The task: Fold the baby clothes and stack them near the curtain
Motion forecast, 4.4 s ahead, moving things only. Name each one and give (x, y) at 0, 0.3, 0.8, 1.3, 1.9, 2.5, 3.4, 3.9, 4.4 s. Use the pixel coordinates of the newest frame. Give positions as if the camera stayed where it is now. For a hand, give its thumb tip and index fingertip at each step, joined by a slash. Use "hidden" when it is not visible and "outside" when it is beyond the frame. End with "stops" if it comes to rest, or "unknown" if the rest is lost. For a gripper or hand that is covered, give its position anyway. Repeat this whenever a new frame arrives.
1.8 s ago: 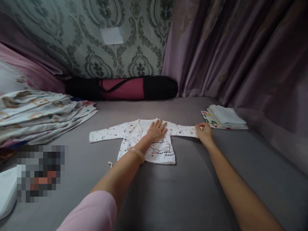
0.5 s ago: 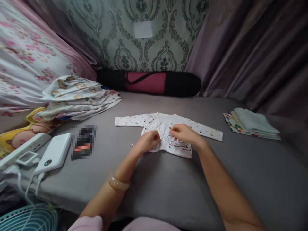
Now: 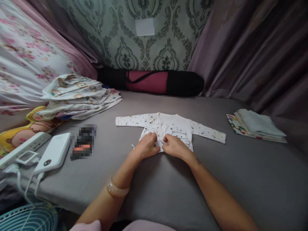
left hand: (158, 147)/(157, 143) (155, 141)/(157, 142) (167, 138)/(171, 139) (174, 169)/(181, 168) (159, 123)/(166, 122) (162, 119)/(165, 118) (167, 124)/(166, 123) (164, 123)/(164, 119) (161, 123)/(161, 120)
right hand: (166, 145)/(165, 143) (169, 138)/(167, 140) (168, 132)/(166, 134) (166, 142)/(164, 144) (168, 123)/(165, 121) (171, 121)/(168, 119) (171, 121)/(167, 121) (179, 120)/(176, 118) (170, 122)/(177, 118)

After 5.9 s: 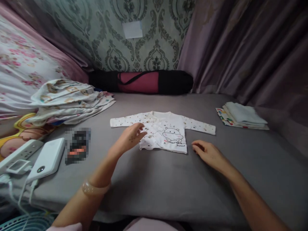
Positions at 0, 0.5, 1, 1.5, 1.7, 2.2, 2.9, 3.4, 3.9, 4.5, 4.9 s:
left hand: (147, 133)/(147, 128) (142, 151)/(140, 151) (140, 144)/(138, 145) (140, 141)/(135, 140) (135, 146)/(135, 142) (138, 145)/(139, 147) (157, 141)/(155, 140) (143, 149)/(140, 146) unknown
right hand: (193, 146)/(189, 145) (185, 154)/(183, 152) (186, 149)/(182, 147) (185, 150)/(183, 148) (187, 151)/(183, 150) (179, 148)/(178, 149) (165, 133)/(165, 137) (165, 134)/(165, 136) (166, 134)/(165, 136) (166, 133)/(164, 135) (166, 132)/(164, 133)

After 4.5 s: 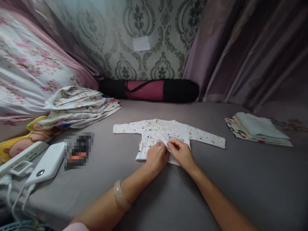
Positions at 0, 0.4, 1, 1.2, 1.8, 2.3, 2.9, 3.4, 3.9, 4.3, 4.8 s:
left hand: (166, 151)/(164, 151) (164, 147)/(166, 151) (166, 160)/(167, 165) (162, 158)/(161, 163) (155, 157)/(159, 156) (155, 157)/(159, 155) (155, 156)/(158, 155) (156, 156)/(158, 156) (156, 157)/(159, 156) (158, 154)/(158, 157) (156, 154)/(158, 156)
right hand: (168, 143)/(166, 145) (169, 143)/(167, 143) (166, 146)/(163, 146) (163, 152)/(164, 160) (161, 125)/(161, 126) (163, 129)/(163, 128) (163, 128)/(162, 125) (162, 128)/(159, 129) (157, 121)/(157, 121) (164, 120)/(161, 121) (165, 128)/(162, 125)

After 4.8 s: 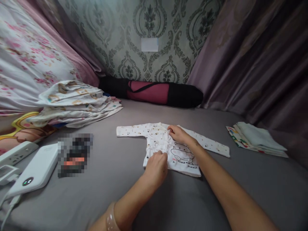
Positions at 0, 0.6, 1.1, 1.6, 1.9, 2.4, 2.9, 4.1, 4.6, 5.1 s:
left hand: (165, 161)/(166, 163) (168, 163)/(166, 162) (167, 163)/(166, 162) (166, 162)/(168, 161) (167, 164)/(170, 165) (176, 169)/(175, 172) (173, 165)/(173, 169) (166, 166)/(169, 168) (175, 165)/(173, 163) (169, 171)/(182, 166)
right hand: (170, 133)/(167, 130) (160, 124)/(158, 123) (160, 123)/(158, 122) (179, 154)/(178, 143) (179, 185)/(172, 169) (203, 176)/(200, 171) (199, 171)/(198, 174) (204, 181)/(199, 181) (198, 173)/(202, 182) (205, 153)/(203, 156)

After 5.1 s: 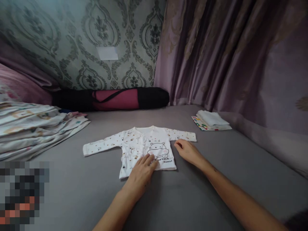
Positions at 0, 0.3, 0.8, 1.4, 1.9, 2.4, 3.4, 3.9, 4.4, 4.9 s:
left hand: (147, 172)/(158, 162) (149, 166)/(155, 155) (107, 145)/(109, 140) (103, 147)/(101, 141) (102, 147)/(101, 142) (124, 136)/(126, 132) (138, 156)/(135, 144) (129, 177)/(139, 168) (148, 175)/(154, 170) (144, 170)/(151, 170)
right hand: (176, 144)/(175, 147) (169, 136)/(168, 133) (166, 134)/(167, 130) (179, 138)/(181, 132) (194, 139)/(193, 134) (160, 132)/(161, 127) (141, 153)/(141, 141) (143, 197)/(137, 175) (165, 149)/(162, 143) (174, 167)/(173, 162)

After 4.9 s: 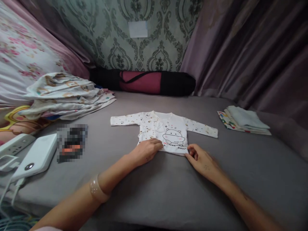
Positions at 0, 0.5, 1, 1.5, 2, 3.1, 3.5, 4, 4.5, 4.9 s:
left hand: (159, 149)/(165, 151) (158, 150)/(162, 152) (175, 125)/(182, 120) (181, 131)/(182, 127) (178, 125)/(181, 119) (136, 147)/(138, 142) (136, 147)/(137, 148) (140, 135)/(140, 138) (179, 124)/(184, 120) (186, 127)/(184, 120)
right hand: (187, 155)/(187, 151) (190, 156)/(187, 157) (175, 130)/(172, 127) (171, 148)/(166, 136) (171, 187)/(160, 167) (143, 142)/(141, 130) (145, 159)/(142, 144) (203, 130)/(198, 133) unknown

